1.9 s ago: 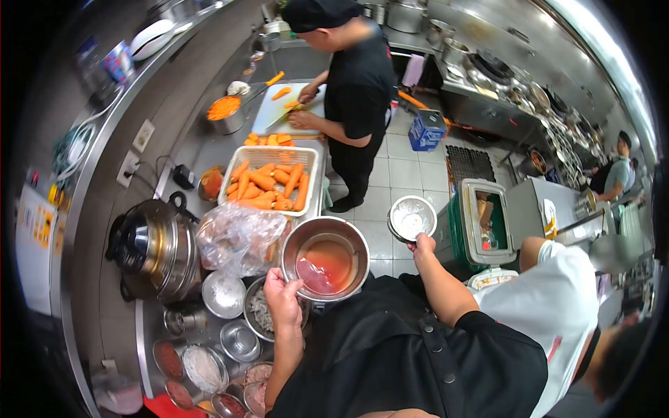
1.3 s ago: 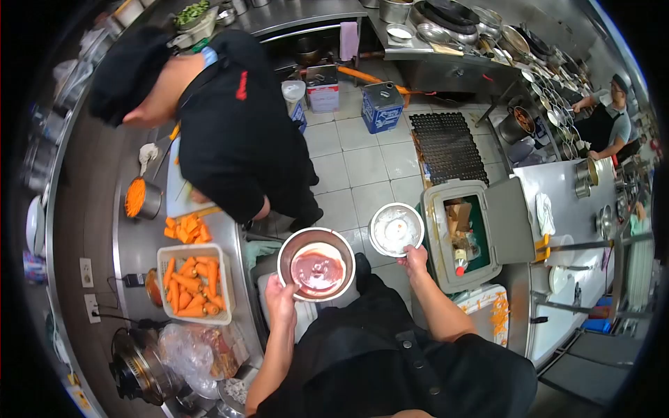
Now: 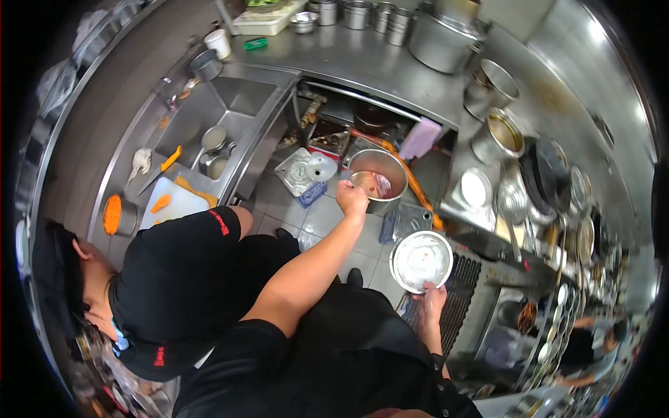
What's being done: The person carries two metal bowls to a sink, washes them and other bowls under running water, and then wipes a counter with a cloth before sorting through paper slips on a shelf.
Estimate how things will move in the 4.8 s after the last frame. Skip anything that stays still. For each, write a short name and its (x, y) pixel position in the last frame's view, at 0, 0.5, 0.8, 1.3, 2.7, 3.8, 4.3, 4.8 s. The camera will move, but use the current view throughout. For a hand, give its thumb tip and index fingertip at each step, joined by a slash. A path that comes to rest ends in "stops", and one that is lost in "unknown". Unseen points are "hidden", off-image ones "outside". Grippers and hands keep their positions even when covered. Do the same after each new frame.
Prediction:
deep steel pot: (374, 178) (283, 66) (244, 67) (220, 106) (214, 90) stops
shallow steel bowl: (421, 261) (399, 152) (377, 110) (318, 76) (229, 101) (190, 99) (199, 97) (199, 97)
left hand: (358, 182)/(350, 182) (280, 84)/(272, 88) (240, 86)/(235, 91) (217, 123)/(214, 126) (193, 90)/(187, 90) (200, 129)/(196, 136) (188, 99)/(187, 99) (198, 105)/(195, 105)
right hand: (427, 280)/(430, 273) (407, 161)/(407, 158) (384, 114)/(384, 112) (324, 69)/(324, 69) (240, 99)/(241, 100) (182, 104)/(183, 105) (216, 101)/(217, 110) (220, 107)/(223, 108)

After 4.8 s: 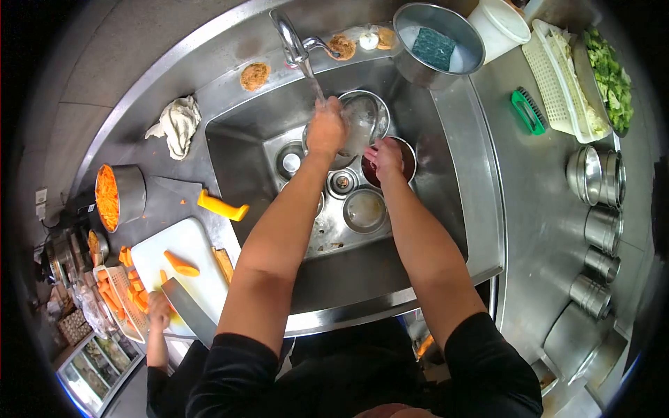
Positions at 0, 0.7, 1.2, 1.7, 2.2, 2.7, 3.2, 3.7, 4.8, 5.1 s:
deep steel pot: (395, 163) (394, 178) (433, 250) (434, 257) (429, 259) (435, 270) (435, 271) (437, 273) stops
shallow steel bowl: (353, 125) (323, 175) (355, 183) (324, 241) stops
steel bowl with white residue: (370, 109) (380, 125) stops
shallow steel bowl: hidden (332, 140) (332, 140) (331, 143) (341, 126) (333, 137) (362, 140) (334, 193) (343, 198) (343, 198)
round steel bowl: (331, 155) (331, 155) (331, 155) (331, 155) (331, 155) (331, 155) (331, 155) (331, 155) (341, 132) (346, 139)
left hand: (341, 113)/(337, 105) (296, 171)/(290, 164) (333, 174)/(329, 170) (313, 151)/(297, 150) (345, 103)/(346, 96) (317, 130)/(312, 117) (349, 115)/(353, 106) (324, 169)/(327, 158) (335, 95)/(324, 108) (327, 120)/(326, 115)
right hand: (377, 133)/(380, 134) (411, 189)/(412, 192) (455, 263)/(455, 264) (456, 268)/(455, 272) (454, 266)/(455, 272) (461, 275)/(462, 282) stops

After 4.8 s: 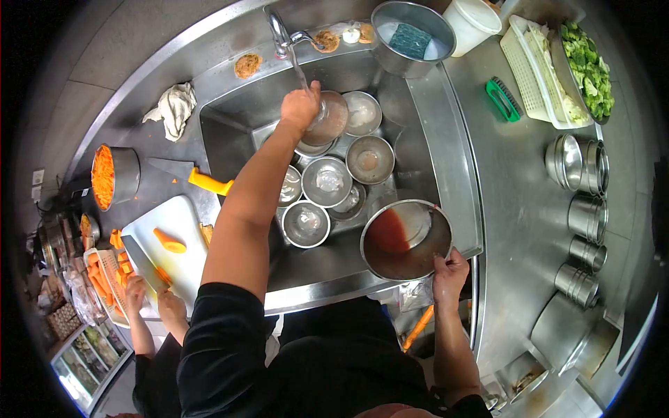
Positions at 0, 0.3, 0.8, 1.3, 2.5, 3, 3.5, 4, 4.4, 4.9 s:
deep steel pot: (406, 240) (406, 241) (404, 244) (405, 245) (415, 239) (329, 121) (301, 132) (313, 128) (322, 94) (291, 120)
round steel bowl: (324, 117) (330, 124) (318, 134) (328, 121) (311, 133) stops
left hand: (318, 83)/(309, 95) (311, 105)/(311, 102) (298, 117)/(296, 115) (324, 97)/(326, 92) (288, 124)/(278, 119) (300, 111)/(291, 109) (275, 104)/(276, 97) (286, 123)/(276, 132) (321, 111)/(324, 106) (282, 112)/(281, 105)
right hand: (436, 253)/(435, 256) (435, 251)/(436, 256) (433, 252)/(435, 260) (434, 254)/(437, 263) (444, 250)/(441, 254) (359, 130)/(360, 133) (280, 91)/(287, 83) (343, 117)/(344, 110) (326, 123)/(326, 132) (300, 91)/(303, 87)

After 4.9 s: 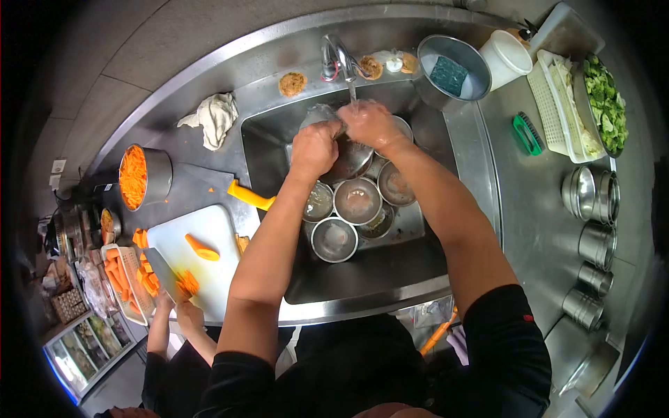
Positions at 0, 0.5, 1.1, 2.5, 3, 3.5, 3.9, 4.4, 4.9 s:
deep steel pot: (340, 146) (356, 163) (382, 134) (406, 209) (421, 221) (461, 260) (472, 307) (440, 339) outside
left hand: (333, 139)/(332, 132) (333, 146)/(334, 144) (365, 102)/(361, 103) (357, 64)/(362, 68) (341, 67)/(344, 73) (347, 253)/(347, 247) (394, 365)/(388, 351) (333, 409)/(323, 400) outside
right hand: (348, 118)/(351, 114) (357, 125)/(362, 114) (367, 164)/(377, 155) (440, 187)/(429, 198) (468, 204)/(449, 208) (515, 256)/(490, 258) (517, 303)/(494, 311) (475, 353)/(478, 327) outside/(302, 417)

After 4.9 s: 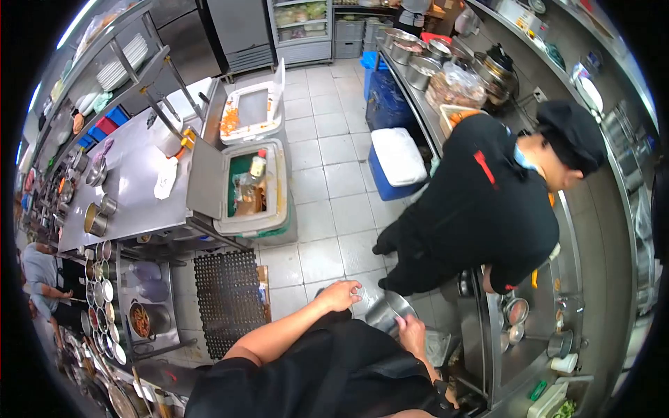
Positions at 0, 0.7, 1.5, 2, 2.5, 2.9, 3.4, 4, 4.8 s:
deep steel pot: (391, 316) (306, 160) (304, 60) (270, 46) (254, 66) (240, 55) (227, 59) (198, 70) (140, 114)
left hand: (359, 296)/(359, 283) (285, 163)/(280, 162) (289, 58)/(284, 59) (263, 42)/(261, 42) (254, 55)/(256, 52) (236, 49)/(238, 47) (231, 48)/(229, 52) (202, 58)/(201, 61) (144, 98)/(144, 100)
right hand: (398, 316)/(407, 322) (348, 136)/(354, 135) (388, 140)/(392, 142) (359, 70)/(362, 71) (309, 34)/(310, 35) (308, 32)/(312, 33) (284, 42)/(285, 42) (236, 44)/(238, 45) (195, 62)/(197, 62)

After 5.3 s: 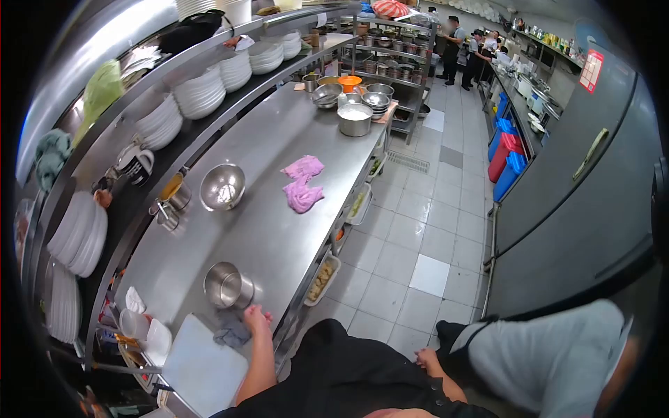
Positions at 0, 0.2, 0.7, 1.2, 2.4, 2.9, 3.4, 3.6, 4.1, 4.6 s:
pink cloth: (303, 183) (303, 183) (305, 174) (306, 175) hidden (331, 138) stops
white paper slip: hidden hidden (321, 20) (321, 20) (321, 20) (320, 20) (285, 35) (265, 43) (263, 42) (275, 36)
left hand: (258, 303)/(255, 303) (289, 273)/(284, 270) (316, 184)/(308, 178) (316, 182)/(310, 184) (344, 25)/(333, 26) (319, 16)/(311, 25) (285, 28)/(277, 38) (267, 36)/(257, 46) (264, 33)/(256, 45) (277, 35)/(264, 41)
right hand: (413, 351)/(414, 354) (417, 318)/(419, 321) (446, 284)/(449, 288) (443, 249)/(443, 251) (456, 192)/(454, 192) (454, 185)/(454, 186) (450, 191)/(451, 198) (449, 192)/(451, 198) (451, 197)/(450, 198) (452, 200)/(454, 206)

